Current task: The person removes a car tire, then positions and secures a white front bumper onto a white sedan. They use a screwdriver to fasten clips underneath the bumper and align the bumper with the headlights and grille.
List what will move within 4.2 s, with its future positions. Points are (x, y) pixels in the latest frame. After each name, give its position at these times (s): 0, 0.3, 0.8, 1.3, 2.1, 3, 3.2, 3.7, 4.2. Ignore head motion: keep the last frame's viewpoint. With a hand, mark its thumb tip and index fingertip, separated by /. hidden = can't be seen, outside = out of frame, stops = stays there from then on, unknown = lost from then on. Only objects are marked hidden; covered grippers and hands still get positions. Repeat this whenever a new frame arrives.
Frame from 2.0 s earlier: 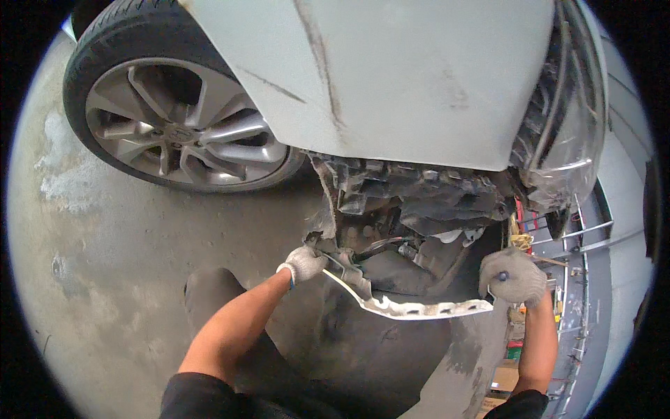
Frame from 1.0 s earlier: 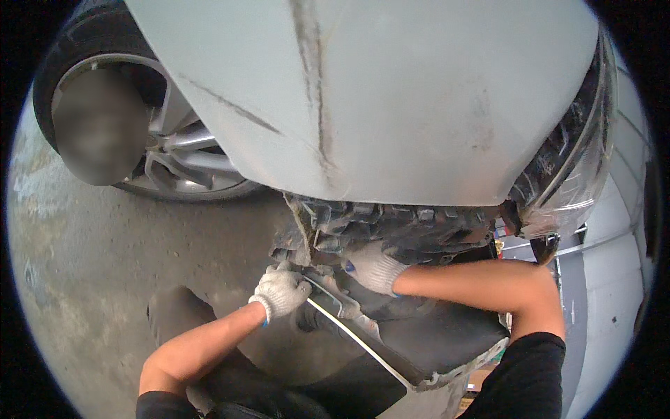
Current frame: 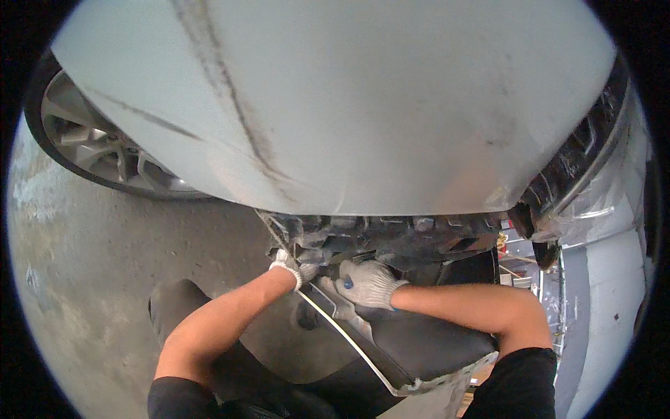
right hand: (334, 282)/(345, 274) (327, 284)/(342, 277) (338, 268)/(341, 262) (342, 261)/(339, 259) (342, 264)/(342, 253) (332, 253)/(326, 244) (328, 255)/(323, 253) (327, 256)/(323, 243) (319, 269)/(319, 259)

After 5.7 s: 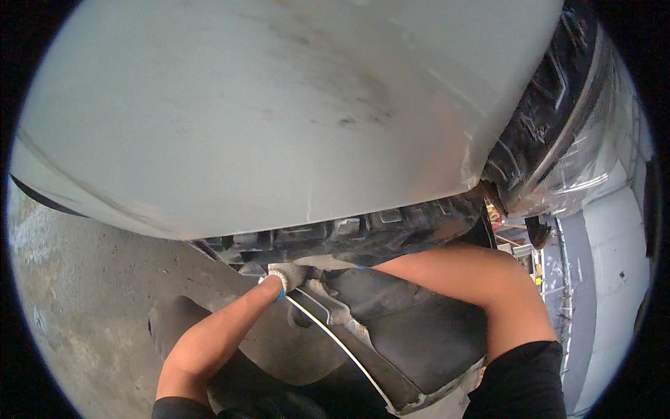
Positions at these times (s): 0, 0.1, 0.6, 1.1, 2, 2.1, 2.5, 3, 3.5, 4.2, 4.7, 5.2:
left hand: (298, 268)/(305, 261) (295, 264)/(301, 256) (290, 265)/(294, 259) (297, 262)/(302, 255) (304, 262)/(298, 262) (305, 259)/(299, 257) (305, 255)/(305, 248) (312, 257)/(314, 252) (312, 275)/(309, 264) (323, 269)/(314, 259) (318, 267)/(321, 247) (302, 271)/(308, 269)
right hand: (310, 265)/(308, 256) (306, 264)/(305, 255) (307, 263)/(306, 255) (314, 266)/(313, 257) (304, 261)/(302, 256) (307, 258)/(305, 253) (322, 255)/(322, 247) (326, 262)/(322, 252) (347, 259)/(340, 257) (345, 256)/(346, 243) (344, 246)/(347, 238) (339, 261)/(341, 245)

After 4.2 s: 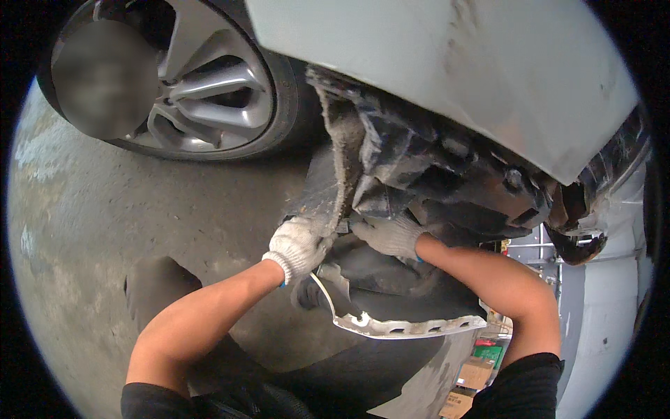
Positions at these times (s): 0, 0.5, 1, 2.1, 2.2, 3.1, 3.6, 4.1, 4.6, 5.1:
left hand: (329, 235)/(324, 225) (326, 233)/(333, 218) (310, 237)/(316, 237) (326, 246)/(331, 235) (328, 245)/(333, 233) (319, 236)/(319, 233) (327, 234)/(333, 230) (335, 235)/(332, 236) (341, 240)/(337, 240) (341, 235)/(344, 230)
right hand: (352, 228)/(357, 219) (354, 219)/(359, 215) (346, 227)/(352, 217) (356, 248)/(354, 238) (357, 248)/(356, 237) (370, 243)/(359, 231) (367, 242)/(363, 230) (354, 240)/(351, 222) (352, 243)/(348, 223) (356, 231)/(363, 215)

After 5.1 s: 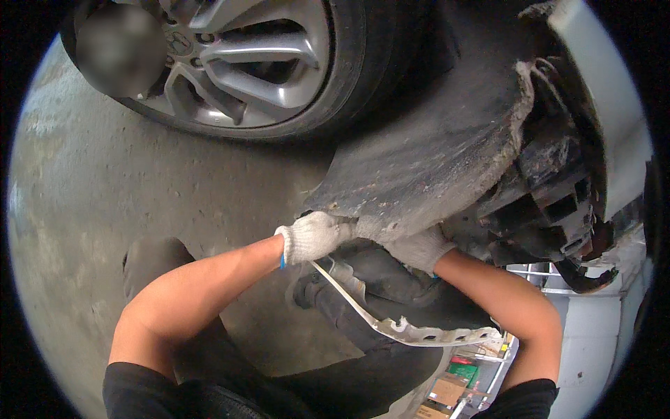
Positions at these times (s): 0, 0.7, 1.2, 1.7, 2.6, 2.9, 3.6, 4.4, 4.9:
gray wiring connector: hidden hidden hidden hidden hidden (364, 235) (351, 240) stops
left hand: (355, 236)/(356, 231) (355, 239)/(355, 238) (354, 236)/(356, 238) (354, 239)/(351, 241) (355, 233)/(352, 238) (355, 235)/(351, 241) (339, 243)/(335, 238) (343, 245)/(337, 243) (342, 249)/(339, 246)
right hand: (370, 233)/(377, 219) (367, 245)/(373, 223) (370, 249)/(370, 227) (372, 247)/(371, 229) (372, 243)/(378, 227) (367, 248)/(371, 226) (368, 243)/(369, 238) (363, 243)/(371, 234) (358, 257)/(360, 232)

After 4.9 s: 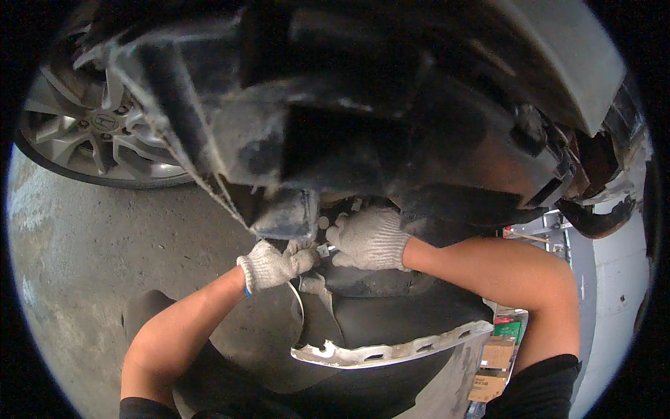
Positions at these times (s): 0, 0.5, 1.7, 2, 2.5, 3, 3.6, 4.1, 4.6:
blue-handled screwdriver: (332, 248) (334, 244) (327, 230) (332, 228) (339, 224) (347, 220) (348, 234) stops
gray wiring connector: (322, 250) (324, 247) (319, 233) (322, 227) (327, 219) (334, 235) (336, 235) (332, 233) (330, 239)
left hand: (314, 260)/(314, 257) (308, 253)/(312, 253) (318, 241)/(315, 241) (311, 252)/(313, 235) (321, 222)/(322, 226) (324, 237)/(328, 244) (320, 241)/(325, 248) (321, 238)/(325, 242) (333, 252)/(325, 248)
right hand: (333, 263)/(331, 237) (333, 243)/(337, 236) (348, 236)/(353, 233) (351, 243)/(348, 232) (366, 245)/(369, 236) (372, 235)/(368, 221) (371, 242)/(368, 233) (370, 246)/(372, 237) (358, 241)/(366, 230)

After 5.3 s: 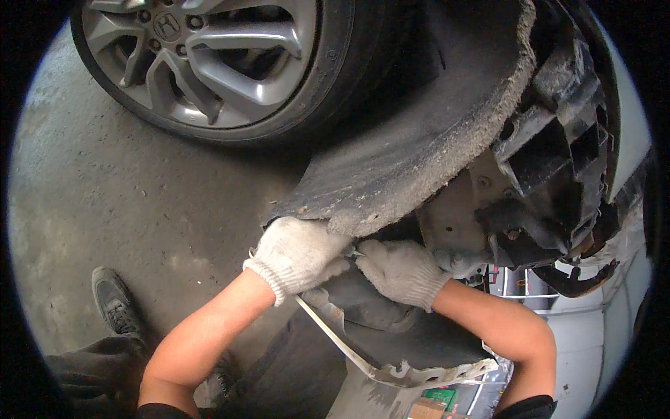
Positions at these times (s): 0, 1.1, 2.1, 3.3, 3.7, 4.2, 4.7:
blue-handled screwdriver: (358, 253) (351, 257) (350, 268) (336, 266) (335, 276) (338, 284) (340, 283)
gray wiring connector: (348, 250) (341, 254) (338, 265) (333, 260) (336, 264) stops
left hand: (343, 260)/(341, 236) (354, 271)/(343, 255) (326, 265)/(344, 262) (323, 254)/(338, 254) (329, 264)/(331, 261) (326, 268)/(325, 269) (325, 264)/(321, 268)
right hand: (360, 264)/(369, 253) (354, 265)/(369, 259) (355, 276)/(364, 267) (346, 274)/(357, 262) (361, 271)/(365, 262) (358, 272)/(363, 265) (355, 277)/(363, 268)

